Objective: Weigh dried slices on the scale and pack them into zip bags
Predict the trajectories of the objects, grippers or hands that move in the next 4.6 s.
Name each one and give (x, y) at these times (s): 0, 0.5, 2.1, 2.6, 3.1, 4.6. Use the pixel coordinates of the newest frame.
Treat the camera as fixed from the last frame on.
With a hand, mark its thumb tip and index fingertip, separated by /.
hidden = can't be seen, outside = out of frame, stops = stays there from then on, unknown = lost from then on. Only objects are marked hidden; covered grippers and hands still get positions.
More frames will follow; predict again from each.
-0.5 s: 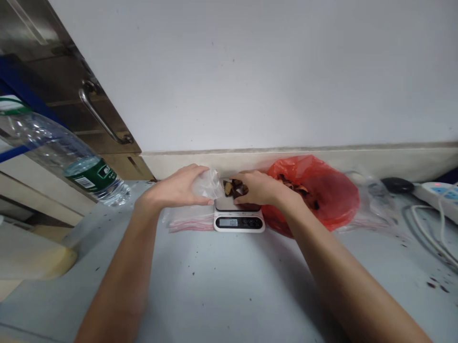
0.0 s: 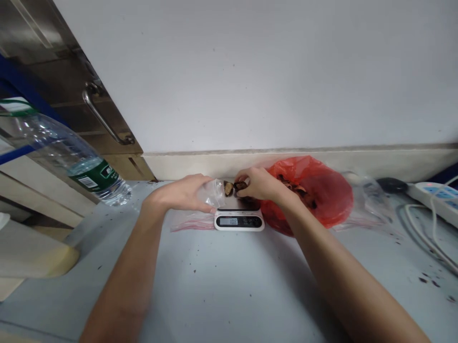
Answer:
clear zip bag: (210, 195) (208, 199) (202, 200) (212, 187) (234, 191) (226, 188)
bunch of dried slices: (235, 188) (233, 184) (189, 212) (206, 205) (233, 205) (220, 201)
left hand: (216, 211)/(216, 188) (225, 212)/(221, 193) (218, 207)/(214, 192) (229, 188)/(228, 166) (230, 181)/(226, 160) (211, 160)/(205, 174)
right hand: (242, 194)/(233, 187) (240, 190)/(229, 181) (241, 180)/(233, 185) (241, 169)/(229, 170) (232, 169)/(249, 172) (244, 168)/(251, 172)

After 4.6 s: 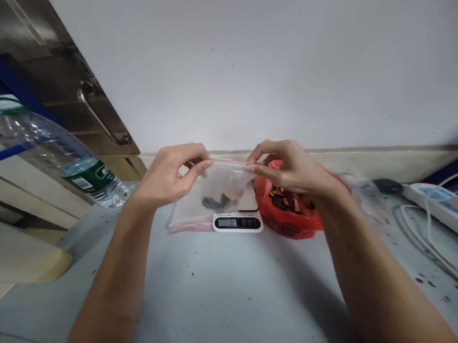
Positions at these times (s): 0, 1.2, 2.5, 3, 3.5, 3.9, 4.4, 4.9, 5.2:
clear zip bag: (224, 189) (379, 152) (363, 194) stops
bunch of dried slices: (218, 202) (339, 161) hidden hidden hidden hidden hidden hidden hidden
bunch of dried slices: hidden hidden hidden hidden (286, 198) (298, 193) (298, 189) (301, 198) (241, 181)
left hand: (209, 160)/(203, 174) (304, 187)/(306, 188) (276, 189)/(274, 193) (272, 189)/(271, 195) (269, 189)/(267, 196) (265, 189)/(264, 195) (257, 193)/(260, 198) (229, 194)/(234, 185) (211, 195)/(213, 183)
right hand: (243, 168)/(249, 173) (373, 152)/(352, 145) (285, 208)/(262, 189) (289, 210)/(271, 201) (291, 203)/(279, 202) (297, 203)/(280, 200) (299, 198)/(280, 195) (304, 215)/(289, 211) (252, 197)/(236, 196)

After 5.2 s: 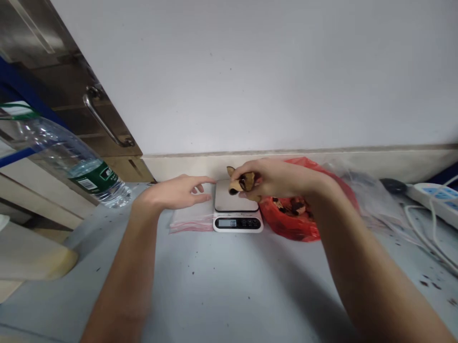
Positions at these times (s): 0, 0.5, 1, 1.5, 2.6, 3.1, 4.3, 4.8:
clear zip bag: hidden hidden hidden (192, 211) (192, 212) (192, 213) (208, 189) (202, 184)
bunch of dried slices: (240, 181) (233, 196) stops
left hand: (212, 195)/(214, 183) (208, 199)/(211, 187) (207, 201)/(213, 188) (206, 199)/(212, 187) (189, 219)/(197, 217) (181, 211)/(193, 214) (216, 175)/(212, 158) (212, 199)/(210, 167)
right hand: (252, 197)/(237, 196) (242, 202)/(234, 206) (245, 201)/(228, 192) (250, 199)/(228, 182) (291, 195)/(288, 197) (249, 185)/(232, 182) (219, 178)/(230, 191) (228, 183)/(234, 173)

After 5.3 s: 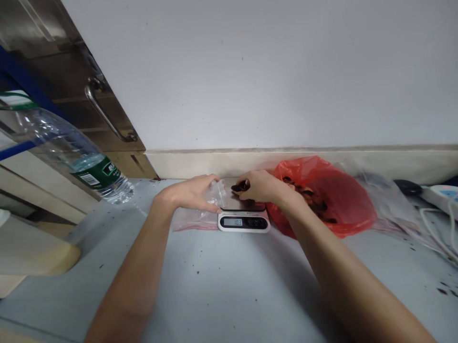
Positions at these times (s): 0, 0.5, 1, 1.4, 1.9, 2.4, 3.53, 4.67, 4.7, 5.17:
clear zip bag: (213, 195) (218, 196) (218, 196) (218, 191) (242, 193) (249, 186) (244, 186) (454, 126) (427, 147) (397, 182)
bunch of dried slices: (241, 188) (242, 186) (236, 184) (215, 203) (244, 204) (255, 201) (244, 197) (409, 120) (398, 133) (388, 150)
left hand: (221, 212)/(220, 183) (237, 213)/(236, 186) (238, 209)/(233, 189) (240, 193)/(235, 176) (238, 175)/(243, 164) (242, 165)/(238, 176) (230, 160)/(225, 173) (327, 183)/(325, 188) (325, 188)/(323, 193) (294, 188)/(291, 195)
right hand: (243, 196)/(238, 199) (239, 198)/(225, 196) (235, 197)/(224, 184) (234, 176)/(229, 167) (235, 175)/(249, 175) (254, 169)/(270, 169) (260, 166)/(270, 174) (429, 150)/(399, 126) (412, 166)/(385, 139) (355, 180)/(337, 179)

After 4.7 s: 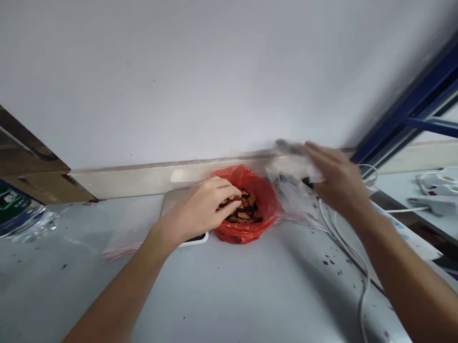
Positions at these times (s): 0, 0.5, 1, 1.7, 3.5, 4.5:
clear zip bag: (297, 160) (275, 192) stops
bunch of dried slices: (288, 148) (282, 161) (275, 178) (275, 178) hidden hidden
bunch of dried slices: hidden hidden hidden (229, 208) (240, 197) (183, 199)
left hand: (236, 199)/(239, 202) (213, 202)/(216, 207) (182, 209)/(191, 212) (193, 218)/(193, 224) (181, 217)/(188, 220) (142, 220)/(149, 213)
right hand: (298, 173)/(283, 152) (260, 188)/(253, 187) unknown

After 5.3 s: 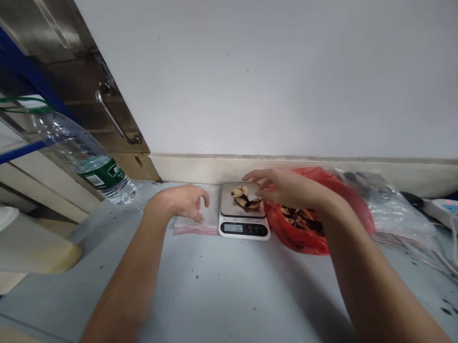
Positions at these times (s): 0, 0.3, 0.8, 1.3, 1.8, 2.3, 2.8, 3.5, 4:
clear zip bag: (196, 216) (197, 215) (215, 197) (227, 191) (221, 184) (211, 194) (210, 194) (217, 202) (218, 201)
bunch of dried slices: (245, 198) (245, 198) (245, 198) (245, 198) (245, 198) (245, 198) (240, 197) (245, 196) (232, 191)
left hand: (203, 223)/(205, 211) (190, 220)/(199, 221) (225, 188)/(216, 174) (228, 174)/(220, 166) (232, 206)/(229, 160) (217, 216)/(220, 178) (216, 213)/(215, 180) (220, 219)/(222, 192) (231, 217)/(230, 192)
right hand: (258, 192)/(240, 182) (276, 197)/(270, 200) (234, 193)/(222, 190) (237, 185)/(250, 199) (241, 175)/(247, 175) (258, 200)/(253, 202) (240, 197)/(231, 185) (248, 204)/(239, 201) (237, 200)/(221, 188)

